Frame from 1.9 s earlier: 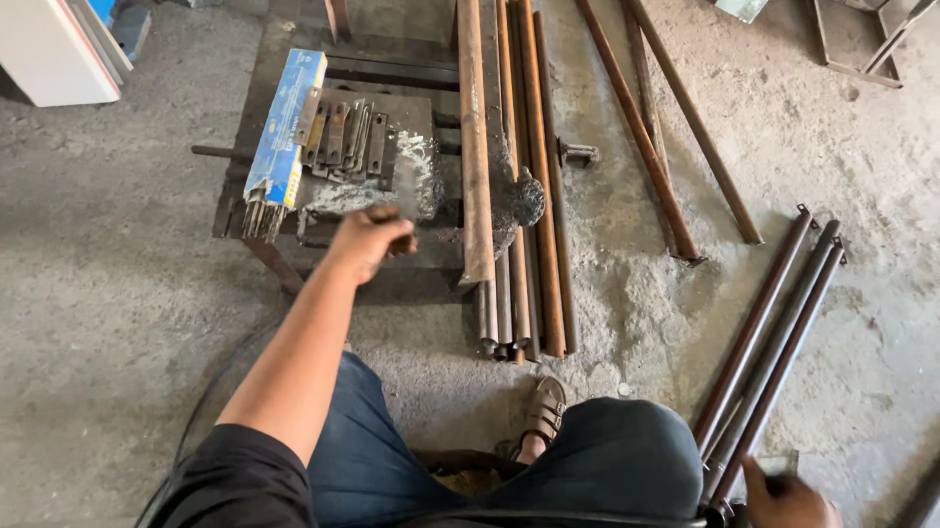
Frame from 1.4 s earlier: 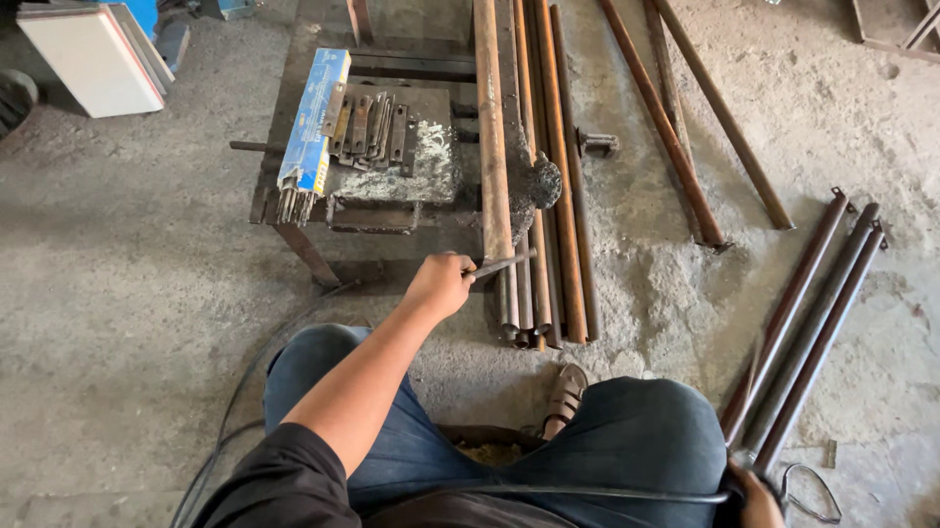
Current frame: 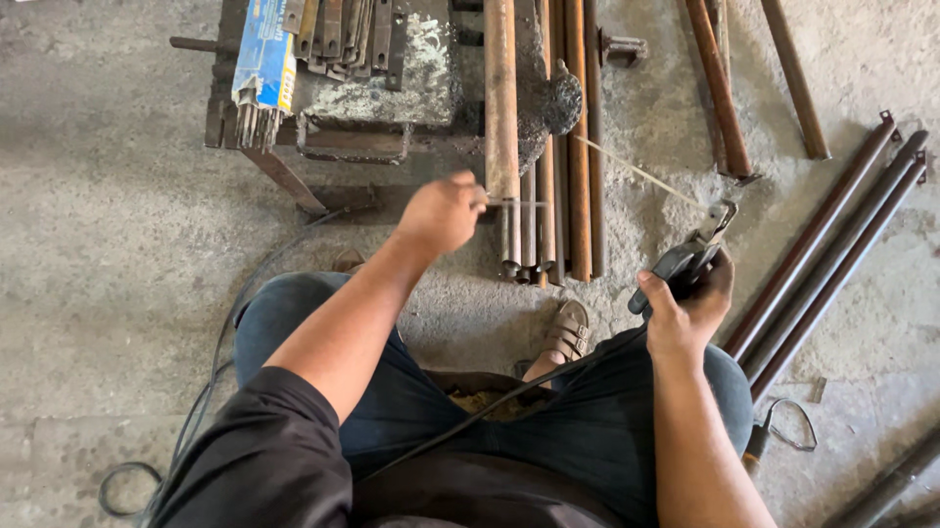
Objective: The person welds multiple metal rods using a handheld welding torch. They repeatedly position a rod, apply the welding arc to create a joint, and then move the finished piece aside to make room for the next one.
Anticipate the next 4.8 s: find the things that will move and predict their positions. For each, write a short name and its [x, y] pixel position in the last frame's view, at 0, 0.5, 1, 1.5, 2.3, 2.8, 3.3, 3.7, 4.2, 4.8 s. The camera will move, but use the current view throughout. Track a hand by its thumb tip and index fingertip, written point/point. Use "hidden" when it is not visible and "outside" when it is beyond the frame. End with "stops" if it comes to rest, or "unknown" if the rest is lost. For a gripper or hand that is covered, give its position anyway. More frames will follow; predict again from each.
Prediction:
welding electrode holder: [693, 261] [666, 280] [650, 289] [645, 291] [633, 294] [627, 296] [618, 297] [610, 299] [605, 299] [617, 308]
right hand: [644, 275]/[693, 248] [615, 295]/[673, 257] [600, 312]/[660, 259] [595, 318]/[656, 265] [588, 322]/[647, 264] [586, 326]/[642, 268] [579, 324]/[636, 268] [570, 325]/[626, 270] [568, 325]/[617, 270] [581, 339]/[631, 276]

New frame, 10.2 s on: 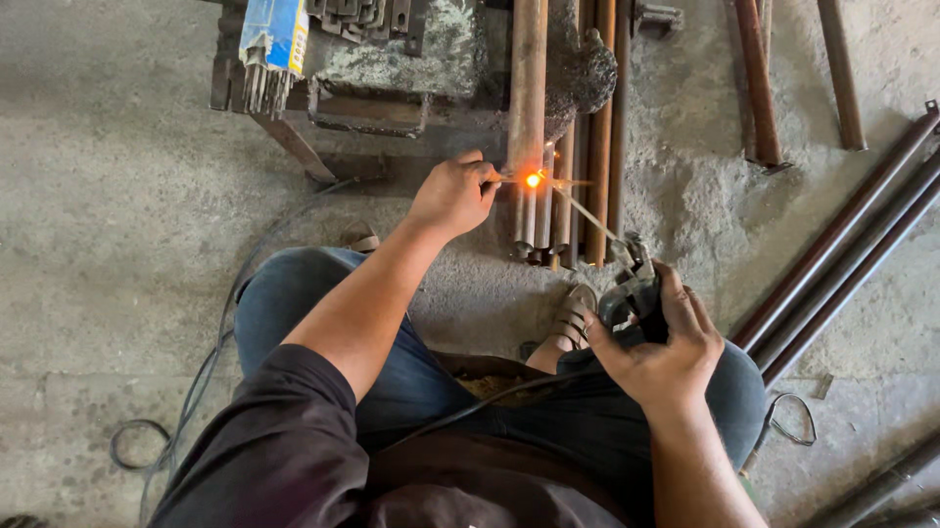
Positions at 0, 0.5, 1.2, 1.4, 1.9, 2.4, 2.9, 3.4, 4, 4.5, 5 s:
flat metal bracket plate: [535, 182] [534, 180] [518, 193] stops
welding electrode holder: [639, 289] [627, 287] [688, 263] [682, 225] [604, 142] [580, 140] [568, 147] [573, 152] [573, 155] [588, 158] [580, 162]
left hand: [496, 183]/[493, 180] [493, 180]/[492, 180] [491, 177]/[486, 158] [468, 129]/[458, 114] [449, 102]/[441, 94] [445, 96]/[438, 90] [441, 94]/[433, 83] [439, 90]/[434, 85] stops
right hand: [595, 313]/[658, 259] [585, 313]/[635, 258] [629, 287]/[715, 235] [625, 258]/[706, 193] [568, 199]/[619, 108] [549, 195]/[592, 110] [542, 205]/[579, 120] [547, 210]/[580, 124] [552, 208]/[585, 126] [560, 217]/[598, 128] [557, 224]/[586, 133]

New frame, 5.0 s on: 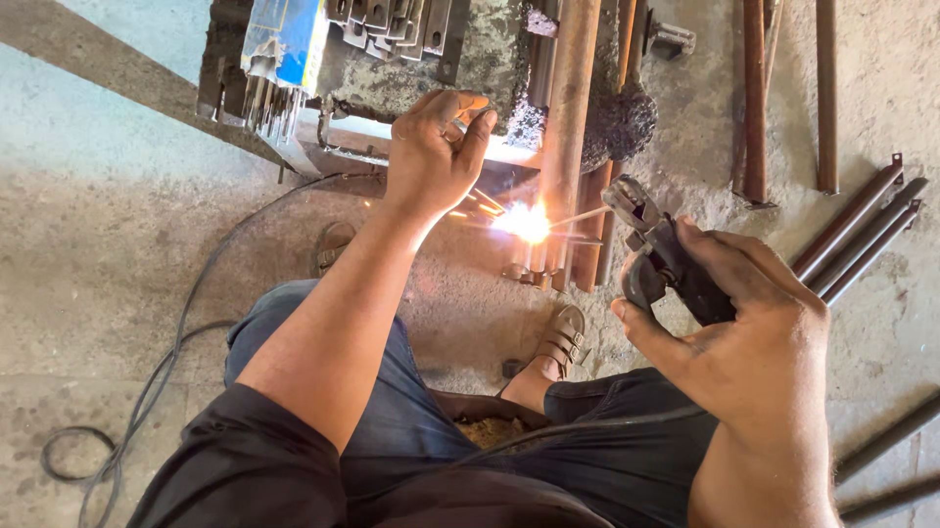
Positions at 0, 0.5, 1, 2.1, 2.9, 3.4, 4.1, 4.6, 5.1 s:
welding electrode holder: [667, 252] [666, 251] [676, 258] [708, 259] [728, 268] [723, 270] [721, 270] [715, 268] [746, 265]
right hand: [625, 310]/[682, 224] [628, 306]/[687, 230] [629, 309]/[697, 231] [650, 301]/[730, 229] [678, 304]/[751, 239] [677, 311]/[745, 245] [674, 310]/[745, 246] [667, 308]/[736, 243] [685, 297]/[764, 248]

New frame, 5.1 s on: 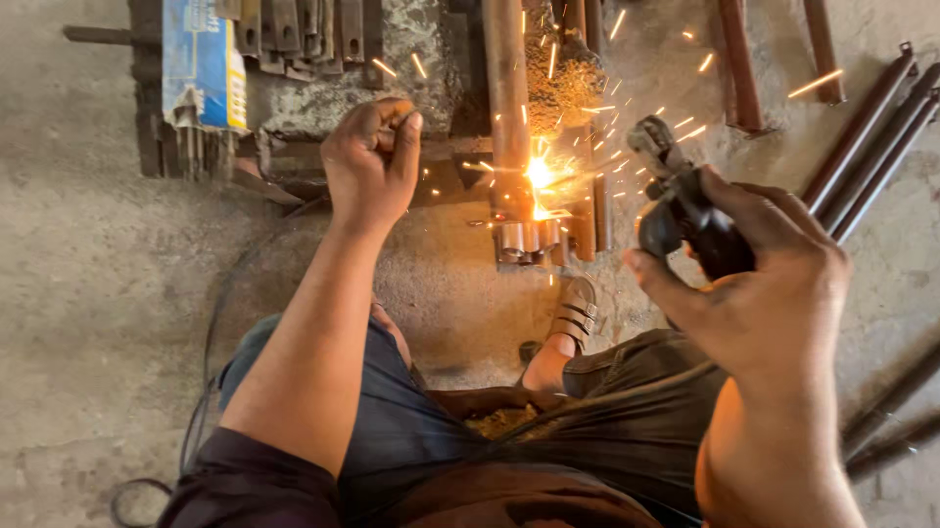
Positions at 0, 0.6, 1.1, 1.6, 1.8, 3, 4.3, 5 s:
flat metal bracket plate: [517, 220] [517, 220] [517, 220] [517, 220] [517, 220] [517, 220] [466, 320] [510, 285]
welding electrode holder: [690, 205] [667, 217] [652, 342] [616, 367] [608, 358] [792, 331] [783, 418] [767, 465]
rusty steel pipe: [508, 103] [508, 103] [508, 103] [508, 103] [508, 103] [508, 103] outside outside
left hand: [414, 117]/[407, 110] [415, 116]/[407, 111] [404, 115]/[395, 109] [410, 118]/[400, 112] [406, 116]/[397, 107] [399, 107]/[387, 94] [500, 193]/[467, 180] [588, 178]/[552, 144]
right hand: [637, 253]/[703, 183] [628, 265]/[684, 187] [600, 346]/[673, 283] [575, 364]/[629, 314] [571, 358]/[624, 308] [826, 329]/[789, 297] [777, 396]/[775, 402] [601, 402]/[617, 412]

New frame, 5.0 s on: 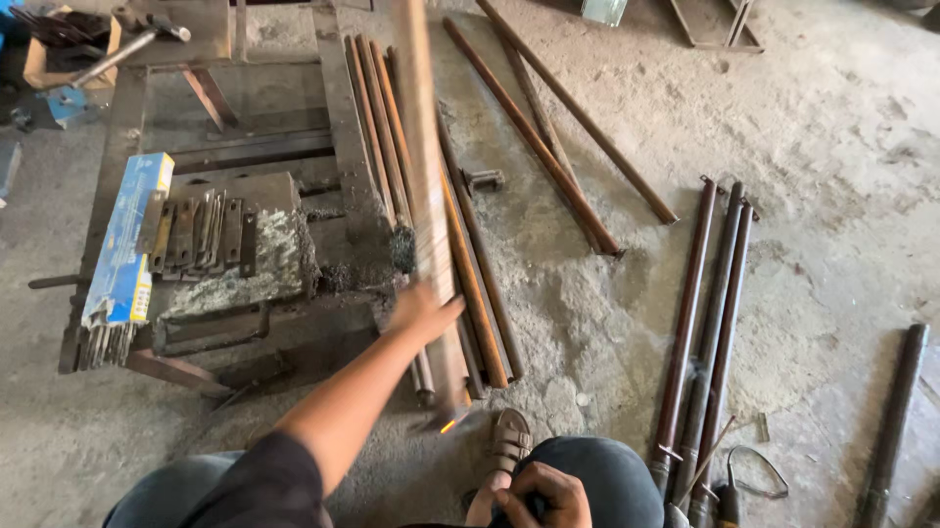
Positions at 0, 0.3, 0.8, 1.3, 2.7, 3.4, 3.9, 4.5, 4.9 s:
flat metal bracket plate: [445, 422] [616, 261] [598, 257] stops
rusty steel pipe: [426, 191] [563, 116] [488, 156] stops
rusty steel pipe: hidden hidden [391, 228] [386, 246] [405, 187] [376, 218] [371, 186] [311, 174] [309, 169]
left hand: [456, 306]/[429, 291] [587, 174]/[575, 177] [436, 368]/[426, 367] [419, 398]/[404, 393] [497, 269]/[495, 273] [437, 354]/[438, 358] [386, 415]/[378, 389] [398, 390]/[381, 364] [374, 338]/[368, 328]
right hand: [502, 498]/[521, 505] [508, 484]/[529, 496] [516, 478]/[529, 488] [516, 480]/[528, 482] [498, 444]/[504, 452] [498, 428]/[504, 439] [492, 439]/[497, 446] [475, 441]/[478, 443] [482, 442]/[490, 443]

